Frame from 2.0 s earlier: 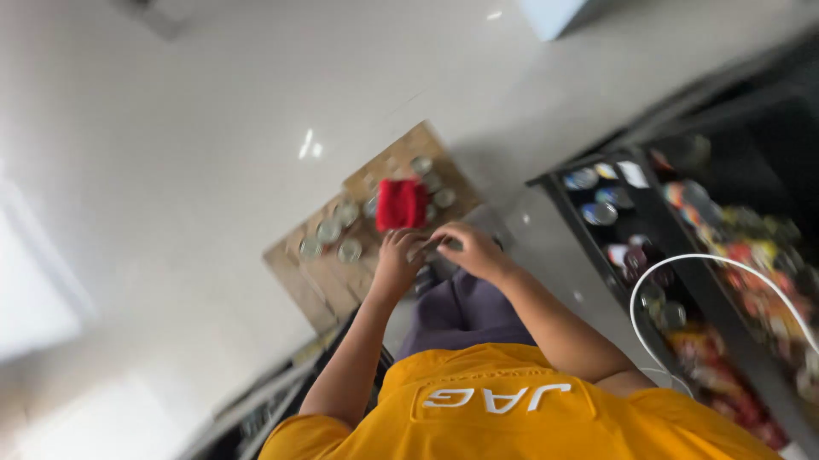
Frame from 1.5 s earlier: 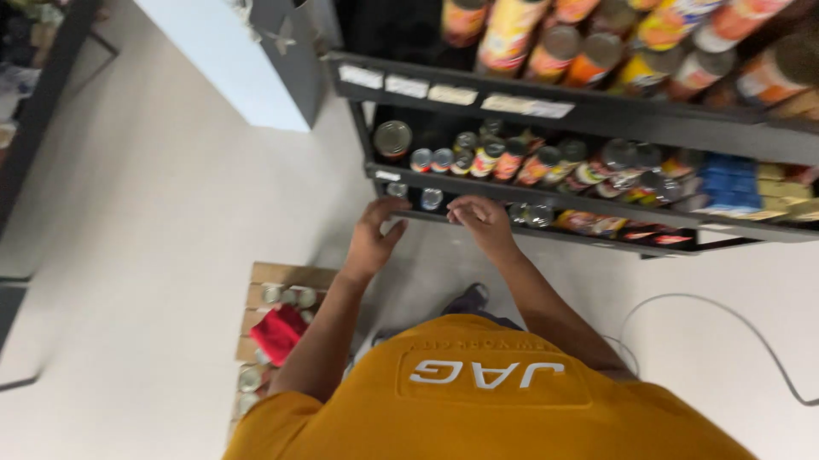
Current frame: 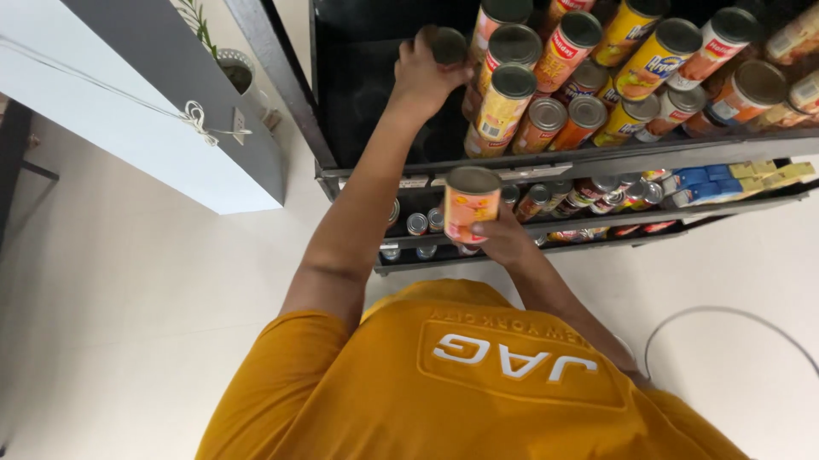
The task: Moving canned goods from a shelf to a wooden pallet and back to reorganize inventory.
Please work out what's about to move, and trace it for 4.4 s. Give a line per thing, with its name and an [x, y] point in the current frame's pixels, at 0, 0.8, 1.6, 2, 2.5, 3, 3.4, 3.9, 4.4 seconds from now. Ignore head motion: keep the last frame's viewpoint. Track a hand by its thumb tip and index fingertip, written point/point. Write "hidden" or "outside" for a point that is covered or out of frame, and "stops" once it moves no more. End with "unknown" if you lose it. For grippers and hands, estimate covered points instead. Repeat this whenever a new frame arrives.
wide orange-pink can: [472, 204] [484, 261] outside outside stops
wide yellow-orange can: [447, 49] [391, 283] outside outside stops
slim pale yellow can: [505, 102] [505, 102] [505, 102] [505, 102] [505, 102] [505, 102] [505, 102] [502, 118] [605, 137]
left hand: [466, 78]/[436, 30] [419, 318]/[366, 290] outside outside outside outside [377, 358]/[381, 347] [535, 150]/[493, 121] [609, 170]/[605, 120]
right hand: [476, 231]/[452, 197] [504, 274]/[454, 264] outside outside outside [320, 402]/[312, 398] [510, 247]/[505, 247] [571, 198]/[572, 183] [598, 160]/[630, 112]

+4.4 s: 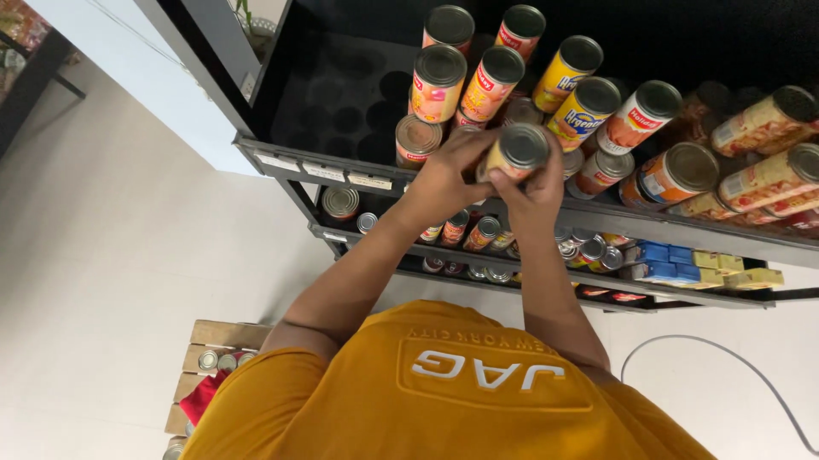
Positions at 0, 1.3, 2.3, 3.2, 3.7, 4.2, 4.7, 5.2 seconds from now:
slim pale yellow can: [514, 153] [499, 184] [169, 417] [171, 423] [155, 431] [170, 429] stops
wide orange-pink can: [438, 83] [420, 108] outside outside outside outside stops
left hand: [494, 181]/[496, 127] [435, 151]/[391, 86] outside outside outside outside [196, 438]/[169, 418] [312, 265]/[316, 254]
right hand: [491, 171]/[533, 129] [491, 196]/[514, 146] [176, 436]/[146, 416] [174, 436]/[146, 434] [164, 456]/[133, 454] [165, 438]/[147, 443] [182, 385]/[168, 377] [382, 274]/[380, 266]

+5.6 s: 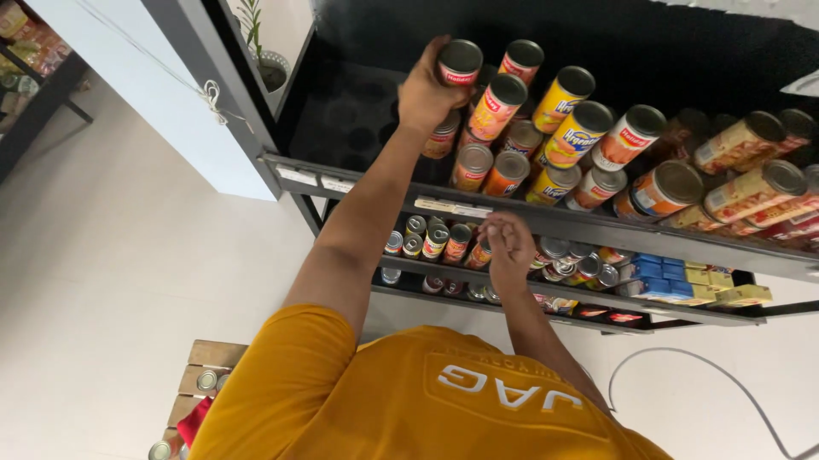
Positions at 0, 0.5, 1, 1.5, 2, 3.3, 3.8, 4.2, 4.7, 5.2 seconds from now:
wide orange Holiday can: [458, 64] [476, 185] [484, 211] [461, 223] [465, 216] [421, 247] [258, 348] outside outside outside
pair of wide orange cans: [440, 135] [440, 135] [442, 134] [440, 134] [442, 106] [384, 96] [191, 389] outside outside outside
left hand: [472, 94]/[439, 35] [459, 200]/[481, 149] [460, 110]/[443, 76] [457, 108]/[450, 81] [454, 126]/[461, 105] [401, 127]/[345, 73] [203, 398]/[152, 402] outside outside unknown
right hand: [491, 228]/[490, 219] [443, 212]/[496, 147] [464, 233]/[486, 184] [443, 248]/[463, 194] [448, 242]/[464, 192] [416, 278]/[415, 224] [278, 372]/[237, 339] outside outside outside

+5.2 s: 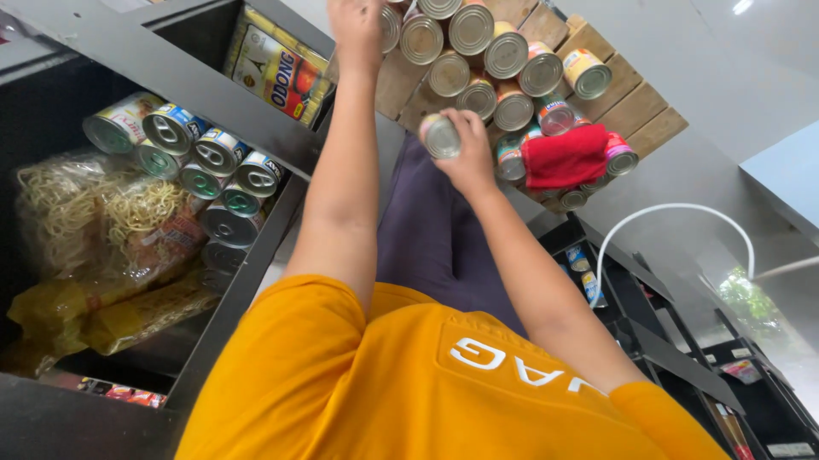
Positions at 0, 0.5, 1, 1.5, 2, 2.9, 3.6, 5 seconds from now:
wide orange Holiday can: [439, 134] [390, 117] [366, 68] stops
pair of wide orange cans: [382, 4] [383, 30] stops
right hand: [436, 158]/[444, 113] [399, 147]/[403, 103] [447, 186]/[451, 170] [555, 310]/[561, 299] outside outside outside outside

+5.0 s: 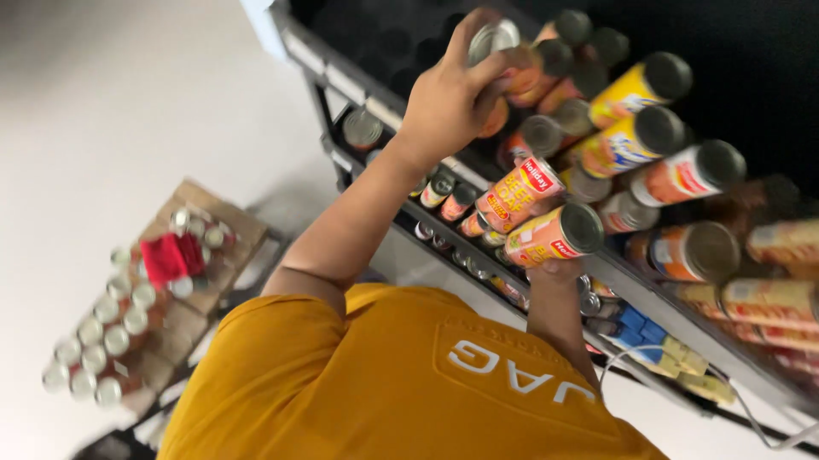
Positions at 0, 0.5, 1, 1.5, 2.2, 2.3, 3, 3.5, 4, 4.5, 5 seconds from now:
slim orange Holiday can: [554, 235] [257, 231] [52, 325] [136, 355] [166, 349] [170, 347] [176, 331] [162, 328] [153, 328] stops
slim orange Holiday can: [518, 194] [223, 219] [15, 311] [106, 352] [131, 348] [135, 348] [114, 354] stops
pair of slim orange cans: [499, 61] [168, 227] [96, 373] [116, 375] [107, 375] stops
left hand: [498, 81]/[511, 56] [190, 236]/[174, 220] [123, 360]/[106, 355] [137, 355]/[116, 365] [195, 354]/[213, 335] [194, 350]/[213, 329] [184, 356]/[185, 341] [192, 357]/[198, 343] [192, 353]/[198, 344] [198, 342]/[200, 338] [198, 334]/[201, 330]
right hand: [539, 258]/[532, 193] [301, 258]/[276, 222] [120, 327]/[81, 315] [177, 349]/[151, 352] [195, 346]/[176, 345] [198, 344]/[178, 343] [202, 334]/[182, 321] [187, 329]/[162, 315] [196, 326]/[183, 312] [170, 334]/[143, 314] [165, 339]/[151, 318]

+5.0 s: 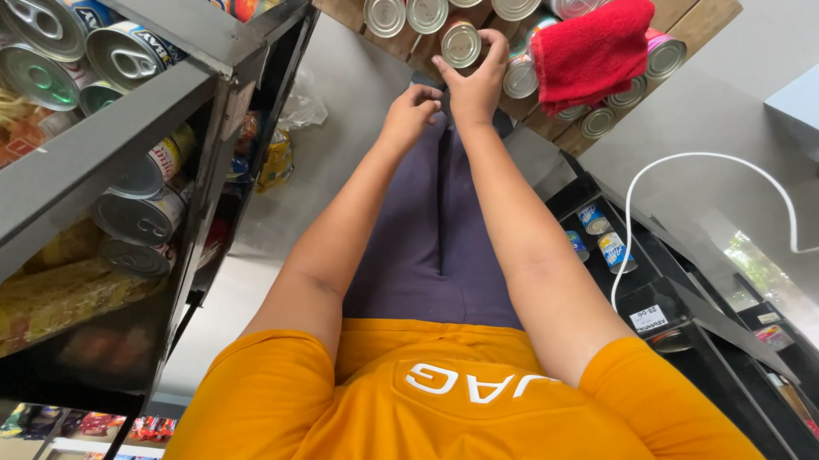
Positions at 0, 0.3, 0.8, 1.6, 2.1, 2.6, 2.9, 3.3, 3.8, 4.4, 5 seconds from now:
slim orange Holiday can: [461, 43] [460, 46] [459, 50] [443, 60] [443, 60] hidden hidden hidden hidden hidden hidden
left hand: [435, 102]/[440, 94] [431, 96]/[436, 85] [426, 117]/[455, 66] [446, 116]/[432, 78] [517, 322]/[516, 303] outside outside outside outside outside outside
right hand: [435, 60]/[480, 36] [435, 62]/[482, 39] [438, 64]/[481, 40] [502, 190]/[511, 177] [588, 403]/[590, 395] outside outside outside outside outside outside

